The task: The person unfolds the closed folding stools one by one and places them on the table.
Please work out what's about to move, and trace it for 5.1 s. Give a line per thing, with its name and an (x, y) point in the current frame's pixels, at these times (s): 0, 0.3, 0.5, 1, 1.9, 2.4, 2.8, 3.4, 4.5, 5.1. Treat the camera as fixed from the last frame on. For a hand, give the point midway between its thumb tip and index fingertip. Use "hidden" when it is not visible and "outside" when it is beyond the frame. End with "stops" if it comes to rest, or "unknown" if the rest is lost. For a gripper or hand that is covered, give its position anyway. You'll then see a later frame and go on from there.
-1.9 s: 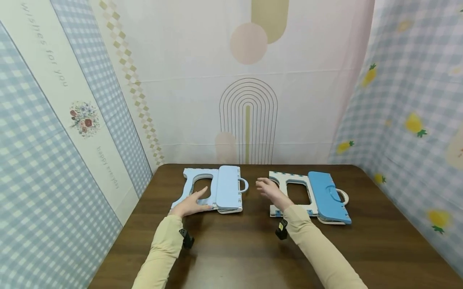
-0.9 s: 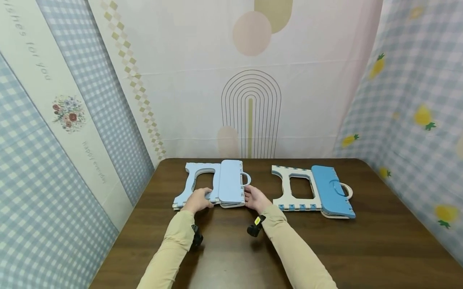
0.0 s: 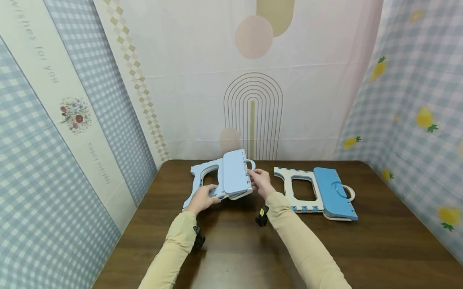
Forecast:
light blue and white folding stool: (218, 179) (220, 177) (218, 177) (214, 178) (211, 174) stops
left hand: (221, 193) (222, 190) (220, 191) (217, 193) (211, 189) (208, 190) (208, 192) (208, 192) (206, 194) (203, 192)
right hand: (249, 173) (249, 165) (247, 161) (242, 155) (220, 144) (208, 145) (202, 144) (225, 184) (209, 198) (219, 197)

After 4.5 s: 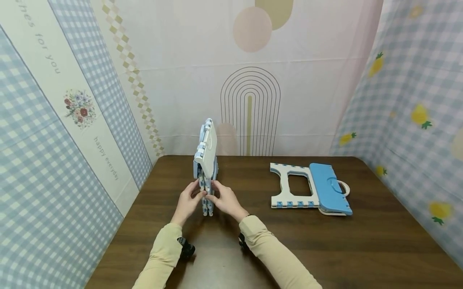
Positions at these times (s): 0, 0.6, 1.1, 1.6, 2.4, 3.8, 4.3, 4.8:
left hand: (206, 184) (202, 183) (197, 182) (194, 182) (179, 150) (199, 139) (204, 140) (208, 141)
right hand: (209, 188) (218, 186) (221, 185) (224, 184) unknown

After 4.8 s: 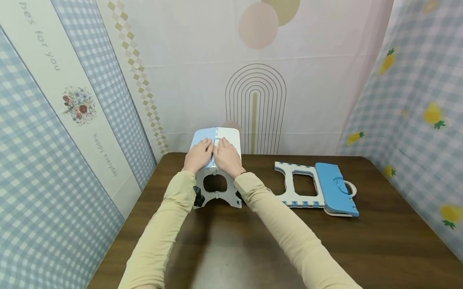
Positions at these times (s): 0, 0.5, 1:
light blue and white folding stool: (216, 167) (224, 172) (225, 171)
left hand: (214, 141) (223, 144) (224, 145)

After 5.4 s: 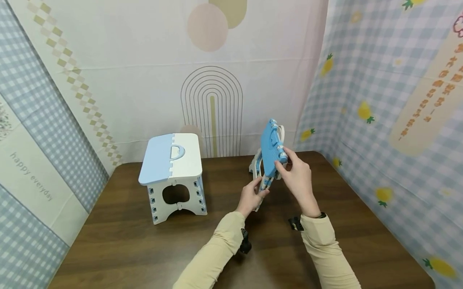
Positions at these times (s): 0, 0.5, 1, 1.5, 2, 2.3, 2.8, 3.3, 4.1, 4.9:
bright blue and white folding stool: (268, 165) (262, 164) (259, 163) (259, 164) (256, 164) (260, 164) (266, 165) stops
left hand: (268, 183) (264, 182) (262, 182) (262, 183) (260, 184) (261, 185) (261, 185) (260, 185) (245, 161) (267, 135)
right hand: (281, 154) (271, 155) (265, 155) (273, 175) (259, 182) (264, 182) (275, 182) (280, 181) (298, 171) (270, 137)

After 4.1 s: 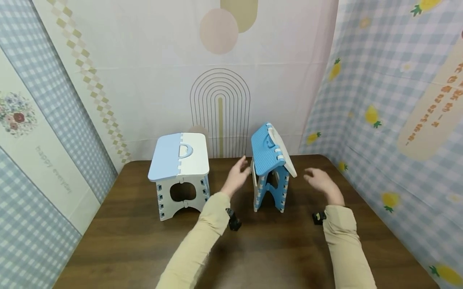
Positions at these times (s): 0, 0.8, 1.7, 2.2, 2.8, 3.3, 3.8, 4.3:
left hand: (251, 161) (273, 137) (272, 139) unknown
right hand: (303, 173) (276, 139) (277, 141) (278, 142) (277, 143) (278, 145) stops

